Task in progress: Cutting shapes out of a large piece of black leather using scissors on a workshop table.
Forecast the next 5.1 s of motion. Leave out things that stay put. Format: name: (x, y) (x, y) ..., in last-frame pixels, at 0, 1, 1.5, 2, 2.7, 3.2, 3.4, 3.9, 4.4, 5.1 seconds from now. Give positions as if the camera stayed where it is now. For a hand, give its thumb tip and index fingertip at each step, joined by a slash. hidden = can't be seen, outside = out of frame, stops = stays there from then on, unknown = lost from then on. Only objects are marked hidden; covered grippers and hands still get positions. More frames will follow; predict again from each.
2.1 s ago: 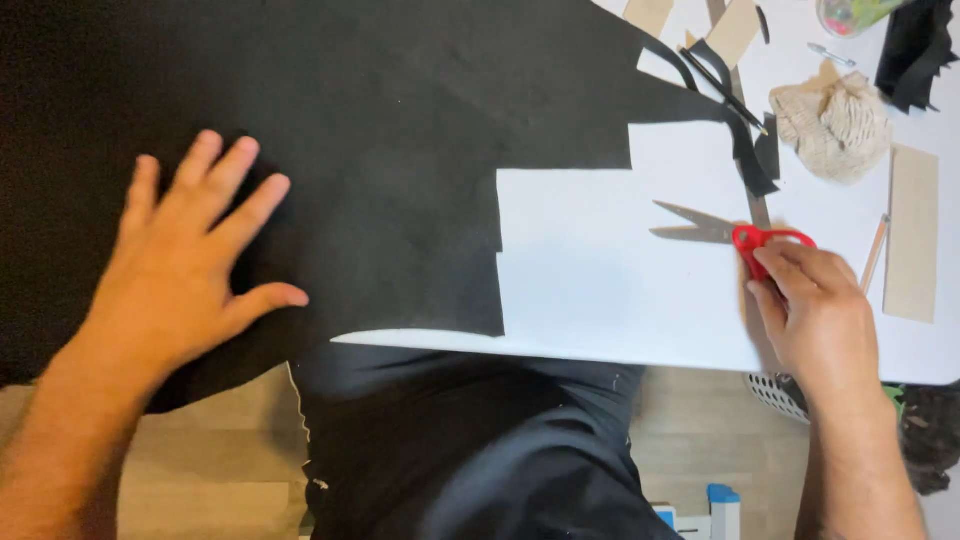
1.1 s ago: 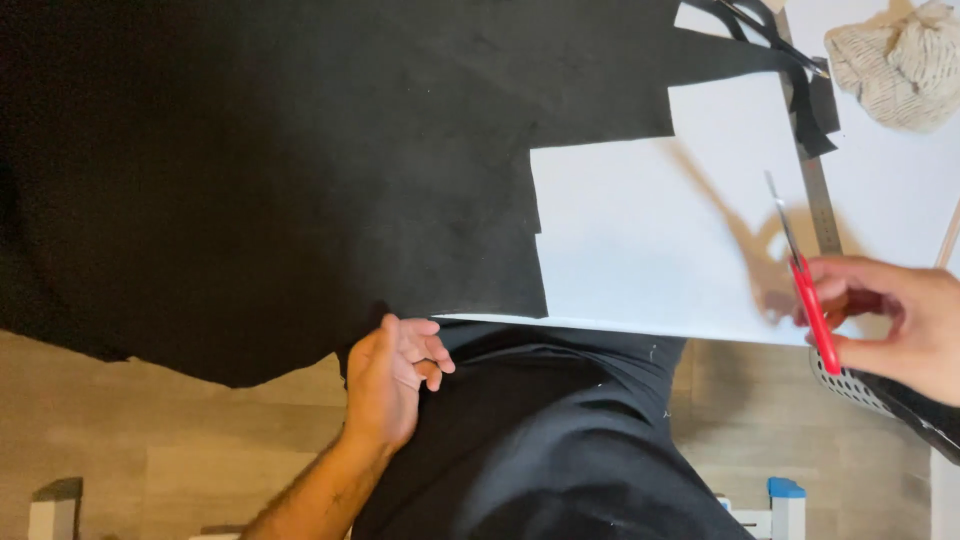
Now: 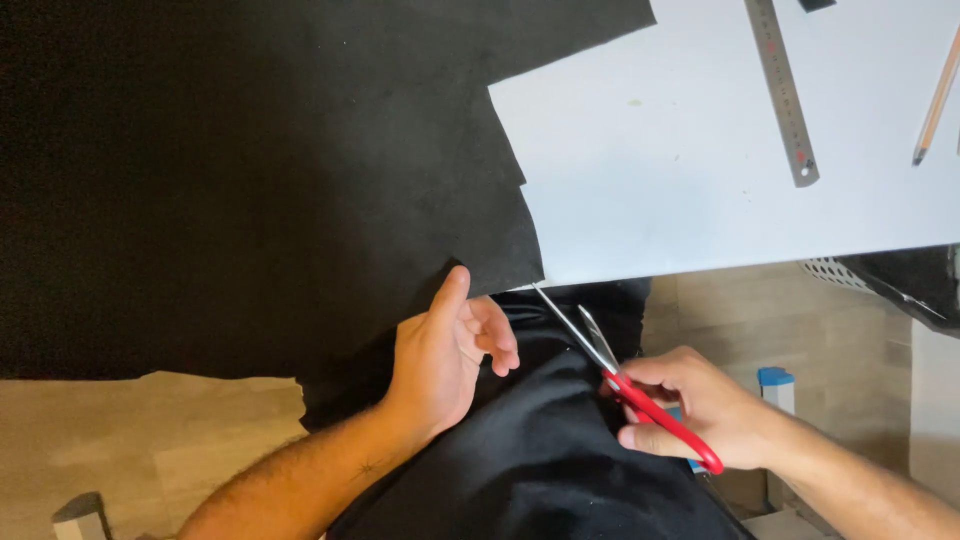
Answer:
red-handled scissors: (619, 381) (564, 322) (561, 314) (563, 320) (559, 323) (556, 309) (556, 308) (559, 310) (560, 311) (555, 294)
large black leather sheet: (278, 172) (309, 192) (320, 202) (335, 209) (332, 211) (337, 219) (338, 221) (346, 223) (350, 221) (341, 224)
left hand: (460, 271)/(498, 343) (511, 288)/(526, 276) (508, 278)/(515, 279) (501, 280)/(516, 276) (497, 282)/(511, 262) stops
right hand: (615, 439)/(621, 422) (557, 377)/(565, 368) (549, 363)/(566, 357) (553, 356)/(563, 356) (550, 359)/(558, 360) (545, 353)/(558, 353) (544, 352)/(555, 350) (549, 346)/(558, 351) (552, 349)/(557, 353) (549, 337)/(560, 346)

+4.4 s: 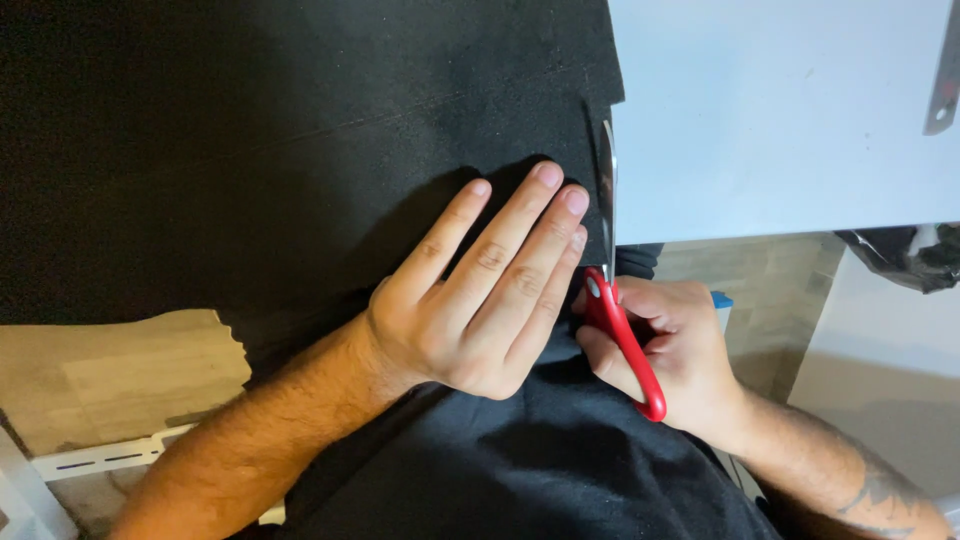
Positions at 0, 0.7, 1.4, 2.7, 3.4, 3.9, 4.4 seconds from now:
red-handled scissors: (603, 282) (610, 266) (612, 267) (614, 255) (616, 266) (611, 239) (620, 252)
large black leather sheet: (315, 150) (303, 154) (309, 153) (298, 112) (313, 89) (294, 78) (300, 65)
left hand: (568, 281)/(584, 228) (565, 276)/(581, 228) (564, 279)/(583, 227) (543, 248)/(563, 203) (534, 250)/(562, 209) (509, 268)/(556, 217) (523, 277)/(568, 222)
right hand: (586, 331)/(593, 339) (593, 323)/(611, 342) (589, 311)/(595, 326) (580, 308)/(606, 330) (580, 324)/(648, 334) (564, 308)/(638, 310) (592, 312)/(630, 320)

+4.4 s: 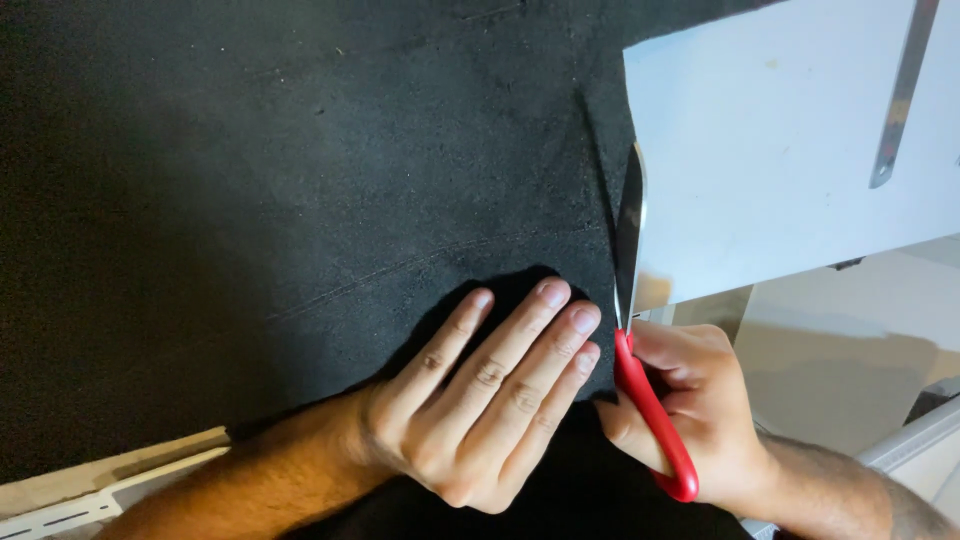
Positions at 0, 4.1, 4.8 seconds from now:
red-handled scissors: (624, 333) (789, 190) (827, 237)
large black leather sheet: (322, 202) (417, 44) (364, 273)
left hand: (564, 407)/(596, 342) outside (401, 490)/(263, 378)
right hand: (603, 392)/(639, 399) (699, 243)/(820, 157) (770, 271)/(846, 216)

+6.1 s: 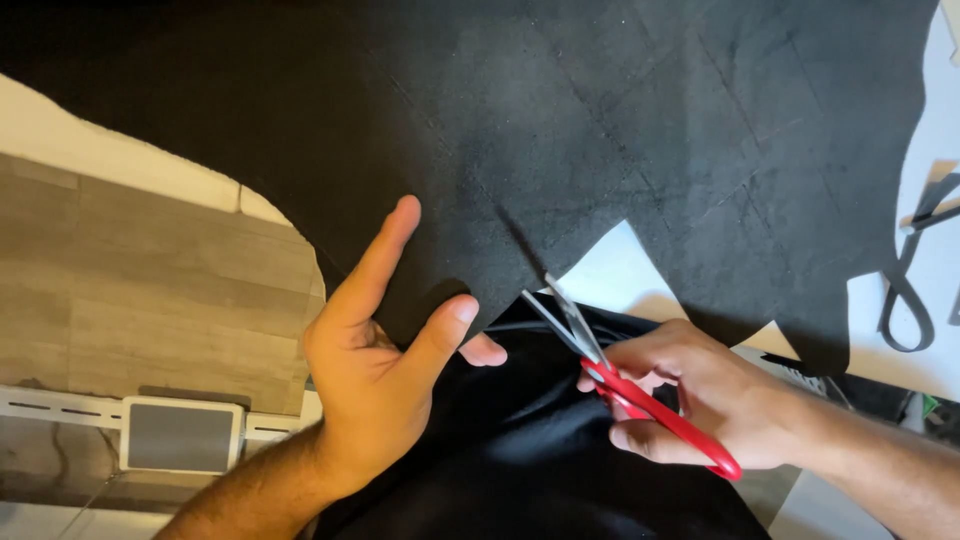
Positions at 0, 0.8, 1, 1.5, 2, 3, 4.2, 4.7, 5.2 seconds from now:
red-handled scissors: (600, 369) (582, 322) (580, 322) (581, 318) (588, 322) (565, 297) (560, 292) (547, 274) (549, 282)
large black leather sheet: (525, 135) (528, 130) (518, 131) (506, 130) (519, 85) (512, 73) (498, 72) stops
right hand: (607, 434)/(598, 410) (580, 389)/(582, 377) (577, 387)/(580, 373) (577, 379)/(581, 368) (587, 379)/(602, 380) (572, 366)/(579, 363) (569, 359)/(559, 349) (547, 332)/(547, 333) (549, 334)/(556, 336)

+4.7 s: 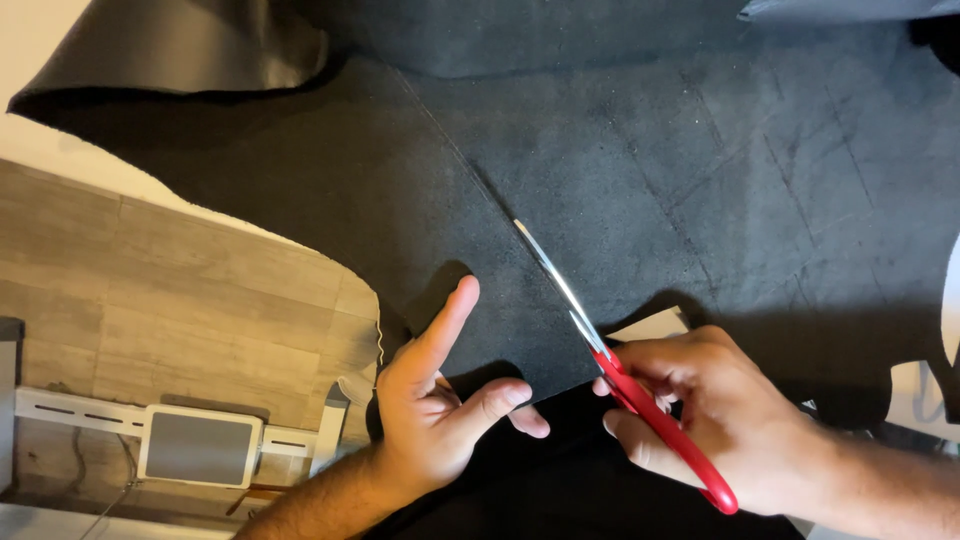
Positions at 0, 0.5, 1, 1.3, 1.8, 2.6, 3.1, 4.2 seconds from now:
red-handled scissors: (606, 359) (610, 369) (594, 343) (591, 342) (593, 350) (625, 387) (621, 381) (619, 390)
large black leather sheet: (562, 172) (567, 170) (558, 165) (556, 167) (558, 176) (562, 216) (564, 225) (570, 225)
left hand: (526, 386)/(473, 281) (526, 385)/(474, 280) (526, 386)/(479, 283) (526, 386)/(480, 285) (528, 391)/(477, 289) (497, 358)/(440, 278) (505, 371)/(441, 287) (506, 380)/(442, 295)
right hand: (607, 418)/(605, 417) (610, 421)/(616, 424) (596, 409)/(650, 411) (588, 399)/(641, 413) (594, 401)/(645, 420) (618, 442)/(643, 442) (618, 441)/(643, 443) (623, 453)/(638, 454)

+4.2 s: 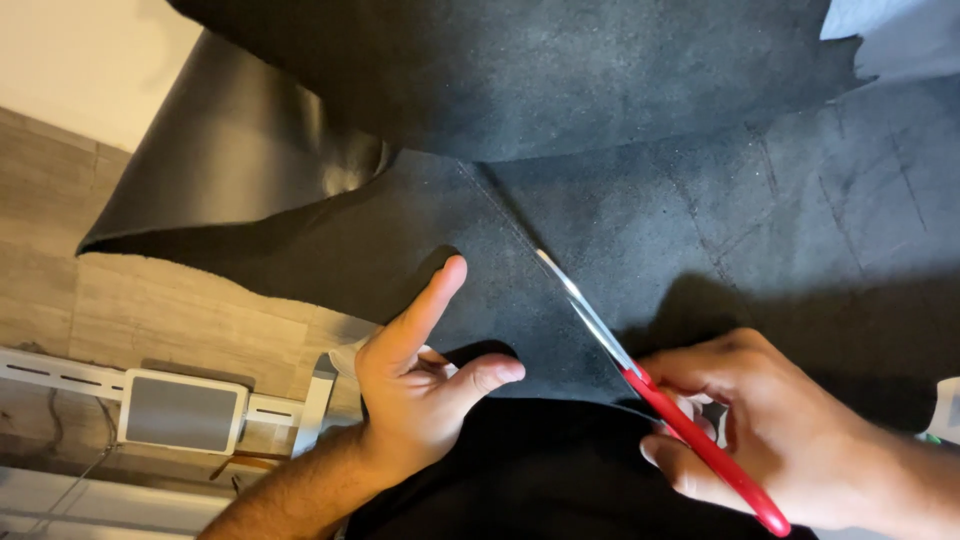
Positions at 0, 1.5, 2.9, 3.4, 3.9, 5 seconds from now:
red-handled scissors: (636, 376) (639, 380) (621, 360) (615, 353) (633, 363) (635, 364)
large black leather sheet: (593, 202) (582, 211) (703, 137) (641, 134) (594, 132) (549, 182)
left hand: (516, 361)/(454, 271) (464, 463)/(449, 421) outside unknown
right hand: (639, 440)/(653, 442) (637, 428)/(671, 436) (631, 411)/(667, 421) (631, 408)/(663, 416) (641, 418)/(671, 427) (642, 415)/(657, 417)

